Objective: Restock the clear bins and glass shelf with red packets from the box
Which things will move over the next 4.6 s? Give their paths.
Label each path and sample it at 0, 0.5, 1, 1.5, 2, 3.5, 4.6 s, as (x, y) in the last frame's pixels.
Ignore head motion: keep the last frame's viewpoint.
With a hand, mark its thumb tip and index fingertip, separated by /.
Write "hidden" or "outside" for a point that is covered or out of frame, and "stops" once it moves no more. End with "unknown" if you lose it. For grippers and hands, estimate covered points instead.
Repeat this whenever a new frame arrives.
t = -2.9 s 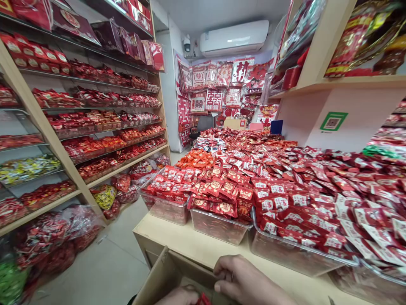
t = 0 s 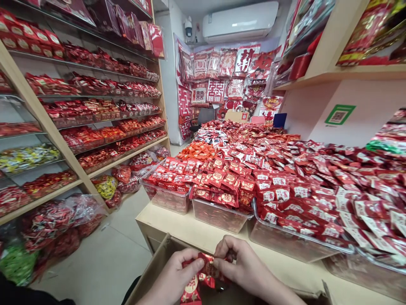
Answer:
red packet with gold emblem: (208, 268) (207, 248) (208, 233) (220, 238) (218, 249) (226, 237) (226, 231)
red packet with gold emblem: (191, 289) (201, 285) (203, 262) (197, 251) (198, 279) (201, 265) (204, 275)
left hand: (206, 260)/(210, 264) (213, 253)/(218, 246) (211, 237)/(213, 233) (202, 227)/(203, 226) (212, 260)/(215, 248) (208, 237)/(211, 236) (214, 247)/(219, 243)
right hand: (214, 260)/(221, 262) (213, 251)/(221, 253) (219, 244)/(221, 235) (228, 234)/(229, 225) (220, 243)/(222, 241) (231, 229)/(230, 230) (232, 227)/(231, 228)

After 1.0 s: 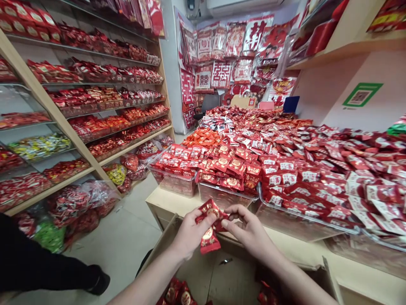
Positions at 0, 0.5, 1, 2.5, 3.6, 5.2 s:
red packet with gold emblem: (212, 213) (224, 218) (222, 227) (229, 216) (230, 211) (210, 236)
red packet with gold emblem: (208, 237) (202, 228) (204, 251) (206, 240) (209, 248) (218, 258)
left hand: (216, 217)/(217, 213) (207, 207)/(208, 207) (217, 236)/(219, 226) (213, 216)/(216, 215) (218, 224)/(223, 222) (218, 246)/(222, 242)
right hand: (223, 222)/(225, 215) (232, 213)/(232, 206) (224, 222)/(225, 220) (235, 209)/(234, 211) (236, 208)/(235, 208) (212, 240)/(208, 219)

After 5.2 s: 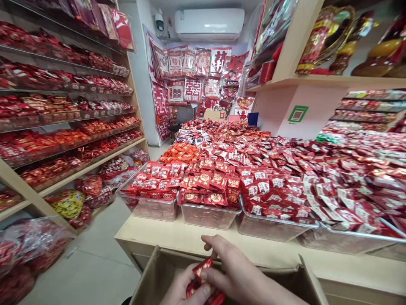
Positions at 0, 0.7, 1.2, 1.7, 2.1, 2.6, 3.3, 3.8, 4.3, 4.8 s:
red packet with gold emblem: (203, 270) (221, 237) (217, 239) (224, 246) (213, 246) (213, 249) (215, 242) (211, 249) (209, 226) (205, 208)
red packet with gold emblem: (214, 297) (210, 277) (205, 278) (211, 286) (208, 284) (199, 267) (206, 281) (205, 289) (219, 260) (230, 230)
left hand: (213, 281)/(217, 273) (215, 245)/(217, 251) (209, 248)/(212, 254) (216, 260)/(219, 263) (210, 254)/(211, 247) (199, 254)/(203, 252) (207, 251)/(209, 256) (209, 253)/(211, 249) (205, 231)/(205, 224) (206, 213)/(194, 195)
right hand: (206, 274)/(199, 248) (226, 226)/(226, 231) (219, 239)/(220, 238) (220, 240)/(224, 242) (224, 239)/(220, 239) (224, 248)/(221, 249) (222, 235)/(221, 241) (215, 248)/(213, 249) (219, 263)/(217, 239) (234, 230)/(231, 216)

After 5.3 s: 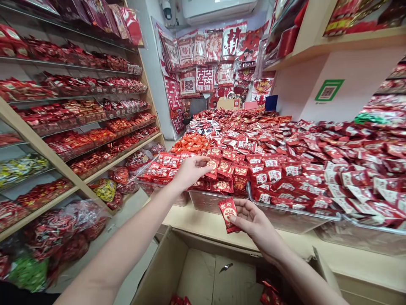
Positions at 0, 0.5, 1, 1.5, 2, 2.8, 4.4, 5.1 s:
red packet with gold emblem: (212, 167) (221, 164) (217, 164) stops
red packet with gold emblem: (230, 215) (226, 217) (230, 212) (222, 222) (221, 221) (191, 150) hidden hidden
left hand: (213, 170)/(212, 162) (220, 162)/(218, 164) (222, 208)/(223, 197) (224, 227)/(228, 222) (219, 224)/(210, 215) (191, 151)/(186, 150) unknown
right hand: (231, 215)/(231, 204) (227, 218)/(228, 208) (232, 215)/(235, 202) (226, 221)/(230, 220) (224, 222)/(227, 218) (222, 223)/(224, 232) (221, 234)/(221, 238) (222, 239)/(221, 241)

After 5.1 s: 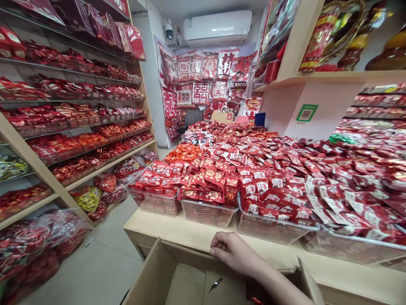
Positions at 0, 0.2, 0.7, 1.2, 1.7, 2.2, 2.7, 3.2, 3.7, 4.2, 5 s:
red packet with gold emblem: hidden hidden (208, 272) (210, 230) (208, 246) (206, 250) (206, 250) (204, 243) (205, 247) (202, 248) (200, 247)
small bunch of red packets: hidden hidden (201, 283) (213, 249) (211, 257) (210, 261) (209, 262) (209, 255) (213, 259) (211, 263) (207, 269)
right hand: (213, 252)/(213, 254) (214, 255)/(213, 257) (210, 260)/(209, 238) (216, 236)/(219, 220) (214, 232)/(217, 226) (210, 240)/(215, 246) (209, 241)/(214, 247) (211, 236)/(212, 243) (210, 233)/(216, 245) (207, 234)/(215, 246) (207, 232)/(210, 244)

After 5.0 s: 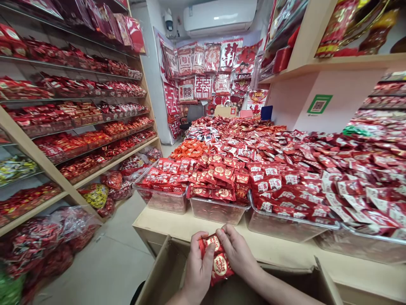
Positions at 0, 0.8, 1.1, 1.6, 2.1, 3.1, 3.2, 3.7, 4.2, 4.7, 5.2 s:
red packet with gold emblem: (212, 245) (211, 237) (220, 242) (209, 226) (208, 232) (186, 190) (184, 190) (199, 162) (203, 153) (206, 157) (205, 158)
small bunch of red packets: (220, 267) (225, 261) (230, 258) (220, 234) (218, 240) (222, 239) (221, 240) (219, 242) stops
left hand: (211, 244)/(207, 236) (208, 237)/(206, 224) (212, 242)/(218, 234) (214, 238)/(207, 223) (212, 239)/(206, 224) (182, 195)/(174, 186) (181, 193)/(173, 186) (198, 166)/(195, 161) (205, 150)/(202, 152) (206, 153)/(204, 159) (207, 153)/(202, 161)
right hand: (218, 230)/(222, 241) (220, 230)/(221, 232) (225, 223)/(224, 223) (227, 223)/(226, 222) (222, 229)/(225, 234) (224, 233)/(227, 235) (223, 234)/(226, 237) (221, 237)/(223, 240) (221, 240)/(222, 242) stops

